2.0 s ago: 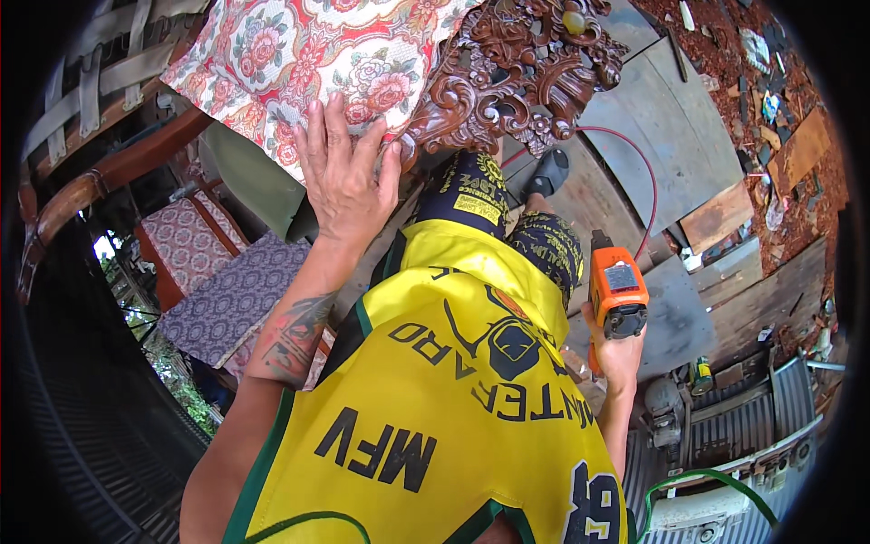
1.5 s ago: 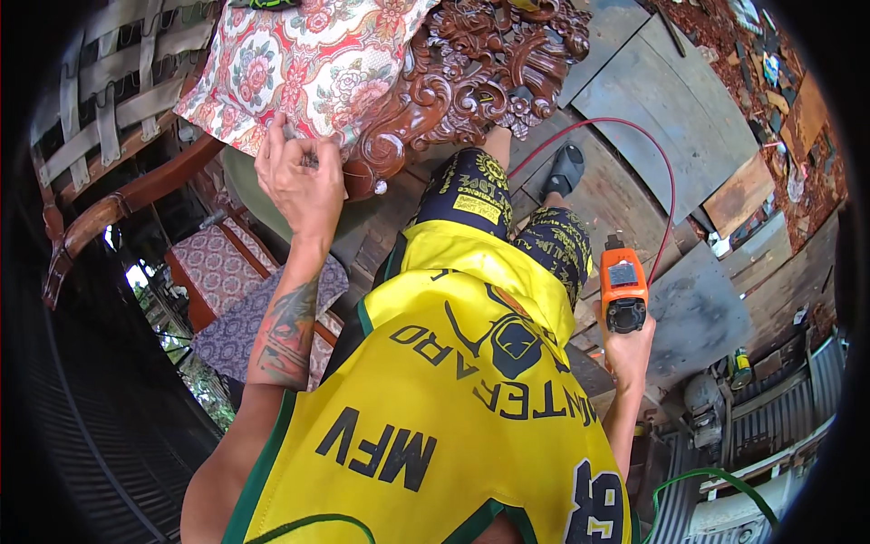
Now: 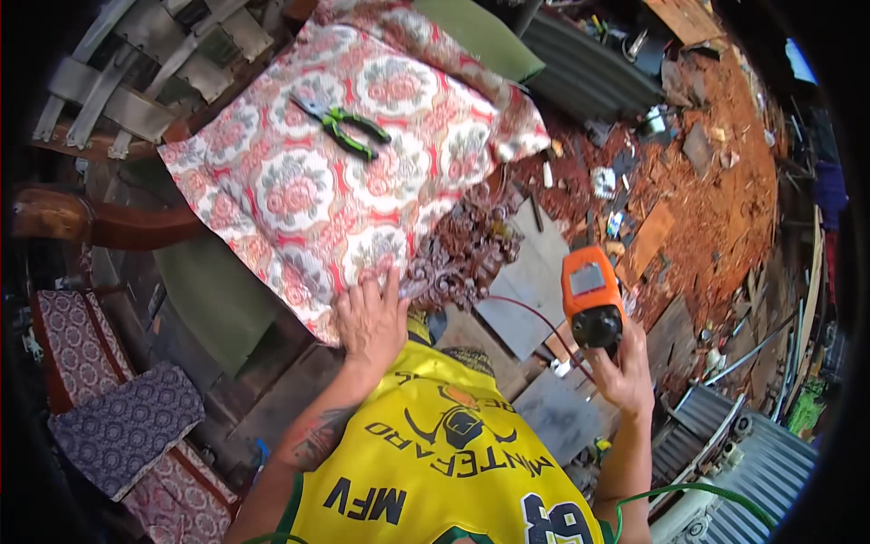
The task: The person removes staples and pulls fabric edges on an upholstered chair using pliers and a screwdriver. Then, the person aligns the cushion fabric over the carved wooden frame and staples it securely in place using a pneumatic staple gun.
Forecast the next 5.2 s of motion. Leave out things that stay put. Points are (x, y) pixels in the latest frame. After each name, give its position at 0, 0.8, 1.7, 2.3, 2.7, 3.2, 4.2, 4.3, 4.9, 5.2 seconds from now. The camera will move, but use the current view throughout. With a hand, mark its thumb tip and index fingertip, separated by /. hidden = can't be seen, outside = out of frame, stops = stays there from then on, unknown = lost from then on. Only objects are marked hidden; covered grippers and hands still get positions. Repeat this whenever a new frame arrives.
yellow-handled screwdriver: (496, 231) (496, 231) hidden hidden (560, 314) (451, 304) (443, 298) (443, 296) stops
red and white floral upholstery fabric: (347, 163) (323, 214) (319, 217) (328, 223) (340, 232) (346, 240) (357, 240) stops
left hand: (404, 303)/(392, 269) (392, 289)/(388, 279) (374, 269)/(369, 267) (387, 285)/(390, 271) (397, 286)/(395, 260) (404, 285)/(400, 270) (400, 272)/(415, 277) (405, 271)/(419, 276) (413, 265)/(422, 258) (413, 261)/(423, 255)
right hand: (587, 345)/(590, 311) (381, 59)/(385, 48) (502, 200)/(521, 199) (523, 220)/(531, 217) (557, 318)/(539, 296) (466, 320)/(456, 318) (465, 325)/(458, 308) (465, 326)/(459, 309) (469, 316)/(461, 299) (469, 315)/(463, 299)

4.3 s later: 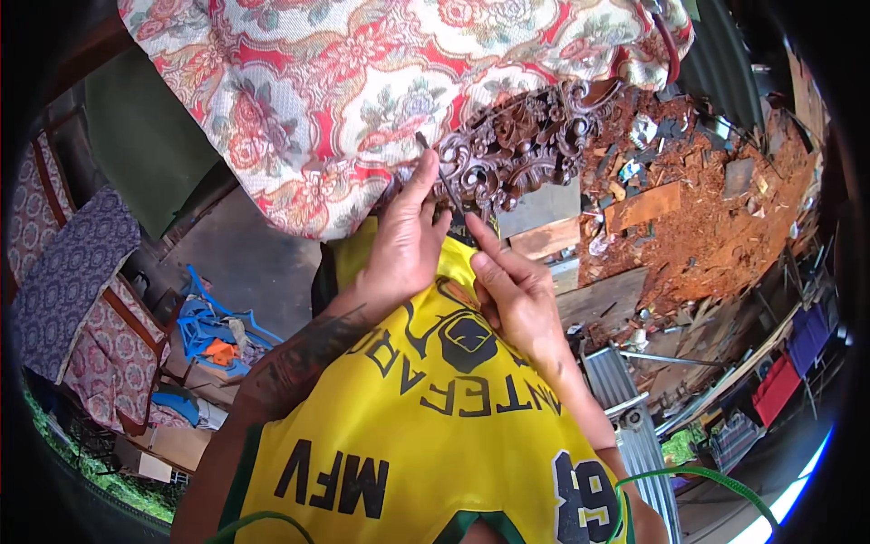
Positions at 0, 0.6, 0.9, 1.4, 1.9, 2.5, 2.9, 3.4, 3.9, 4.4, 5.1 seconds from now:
yellow-handled screwdriver: (458, 204) (468, 203) (467, 202) (469, 201) (469, 201) (463, 201) (455, 199) (447, 197) (447, 206) (444, 208) (436, 207)
left hand: (423, 155)/(430, 155) (437, 149)/(447, 138) (441, 147)/(452, 136) (440, 147)/(450, 135) (440, 147)/(452, 142) (441, 148)/(448, 147) (437, 149)/(439, 146) (425, 151)/(436, 146) unknown
right hand: (474, 260)/(470, 226) (488, 254)/(481, 220) (488, 252)/(483, 219) (492, 252)/(484, 220) (493, 252)/(479, 221) (479, 253)/(470, 216) (471, 245)/(469, 201) (462, 242)/(454, 208) (458, 241)/(448, 207) (456, 244)/(445, 211) (455, 236)/(437, 204)

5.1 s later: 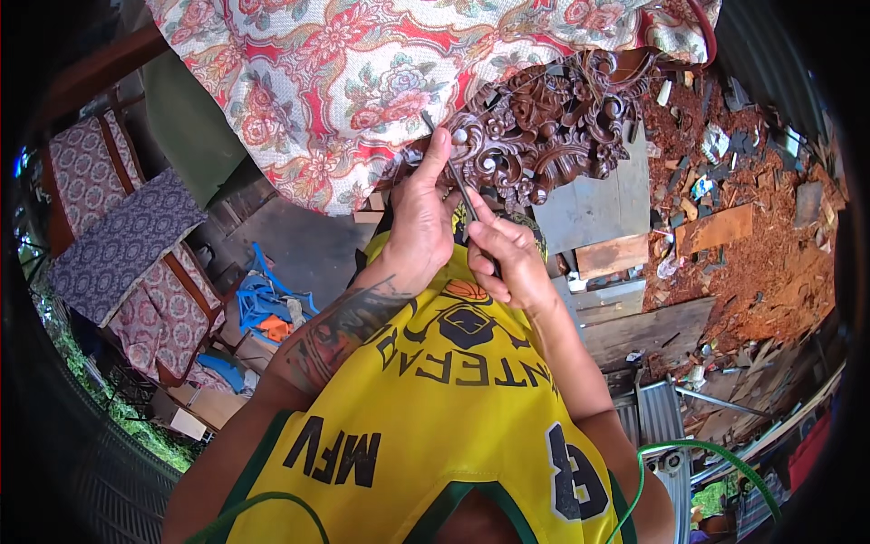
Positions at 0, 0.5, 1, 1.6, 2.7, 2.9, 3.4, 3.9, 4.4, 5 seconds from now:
green and black pliers: hidden hidden hidden outside (490, 170) (485, 175) (486, 178) (489, 173) (491, 171) (488, 141)
yellow-handled screwdriver: (466, 199) (466, 204) (583, 210) (600, 182) (572, 146) stops
left hand: (437, 132)/(455, 137) (438, 130)/(455, 132) (452, 171)/(465, 167) (454, 161)/(468, 153) (434, 120)/(467, 136) (422, 121)/(461, 127) (423, 122)/(461, 130) (418, 120)/(457, 122) (430, 128)/(470, 135) (465, 147)/(488, 157)
right hand: (477, 228)/(466, 195) (487, 210)/(451, 191) (585, 261)/(580, 225) (609, 212)/(613, 171) (484, 201)/(483, 211) (479, 201)/(485, 215) (481, 200)/(490, 215) (492, 179)/(493, 194) (473, 195)/(492, 217) (508, 177)/(528, 174)

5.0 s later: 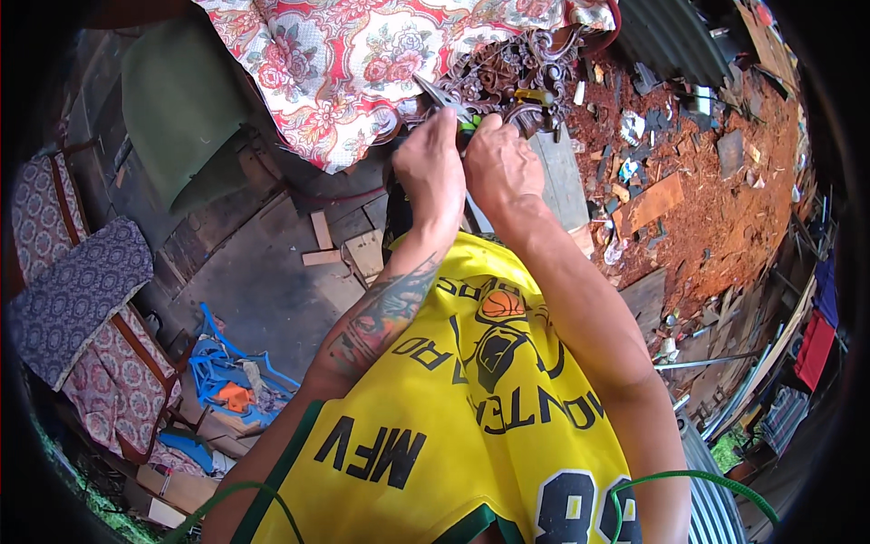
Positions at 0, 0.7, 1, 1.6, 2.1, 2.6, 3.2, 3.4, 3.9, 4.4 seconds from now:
green and black pliers: (457, 112) (472, 122) (470, 126) (450, 141) (446, 139) (450, 135) (444, 143) (441, 140) (457, 130) (450, 130)
left hand: (442, 112)/(460, 123) (444, 98)/(455, 106) (442, 106)/(451, 114) (388, 104)/(394, 111) (395, 112)/(398, 84) (399, 127)/(406, 95) (397, 133)/(413, 94) (403, 129)/(412, 93) (410, 125)/(418, 92) (415, 122)/(409, 95)
right hand: (477, 141)/(492, 138) (488, 122)/(477, 151) (489, 121)/(450, 154) (440, 168)/(447, 185) (433, 160)/(436, 178) (454, 150)/(436, 172) (441, 156)/(424, 176) (423, 182)/(455, 160) (462, 174)/(487, 130) (443, 157)/(479, 152)

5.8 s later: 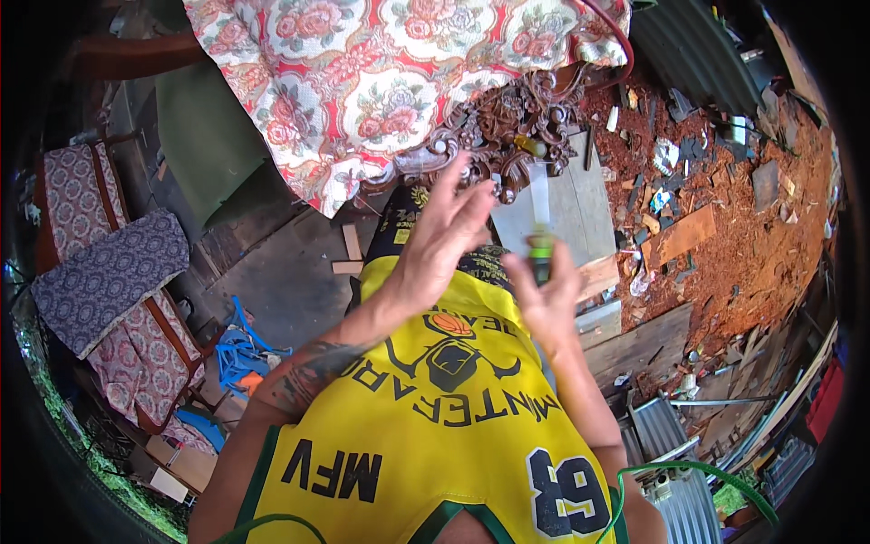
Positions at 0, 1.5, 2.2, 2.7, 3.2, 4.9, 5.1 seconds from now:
orange pneumatic staple gun: hidden (618, 6) (618, 6) outside (705, 47) (507, 174) (501, 165)
green and black pliers: (541, 242) outside stops
red and white floral upholstery fabric: (374, 68) (374, 68) (374, 68) (374, 68) (393, 73) (382, 76) (380, 79)
left hand: (460, 191)/(457, 164) (498, 289)/(501, 267) (551, 303)/(556, 286) (366, 95)/(393, 68) (413, 107)/(434, 83) (411, 167)/(419, 132) (410, 166)/(420, 133)
right hand: (507, 261)/(525, 244) outside (255, 485)/(258, 428) outside (676, 73)/(687, 66) (481, 222)/(484, 187) (472, 216)/(476, 193)

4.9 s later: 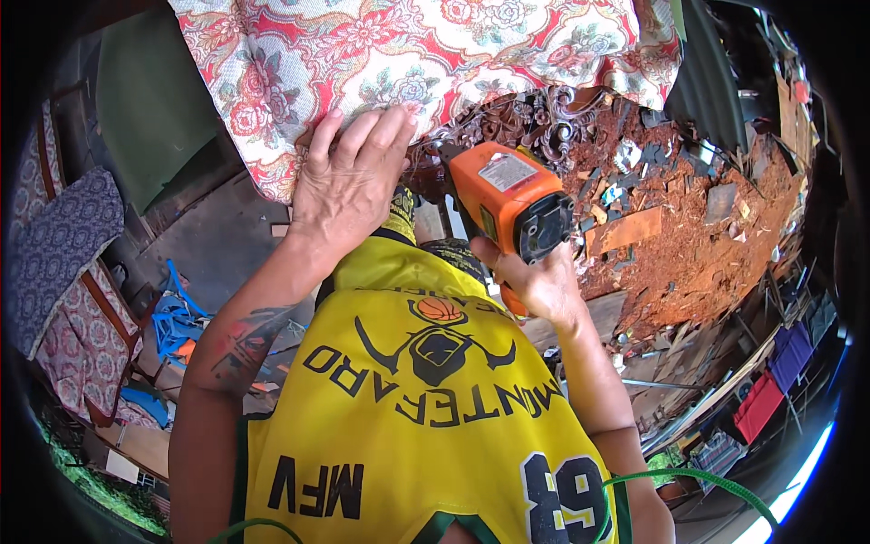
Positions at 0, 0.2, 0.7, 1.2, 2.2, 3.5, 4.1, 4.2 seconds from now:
orange pneumatic staple gun: (506, 194) (500, 183) (490, 158) (499, 151) (488, 146) (524, 321) (529, 302) (529, 304)
red and white floral upholstery fabric: (387, 57) (386, 62) (382, 63) (384, 74) (394, 72) (403, 30) outside outside
left hand: (391, 160)/(410, 124) (391, 161)/(411, 126) (386, 169)/(406, 142) (387, 169)/(409, 144) (378, 169)/(409, 132) (381, 194)/(400, 139) (443, 83)/(483, 33) (407, 98)/(462, 57)
right hand: (475, 248)/(482, 208) (466, 240)/(471, 212) (459, 213)/(463, 174) (465, 199)/(470, 162) (451, 190)/(456, 162) (509, 335)/(511, 335) (515, 319)/(522, 315) (512, 319)/(520, 317)

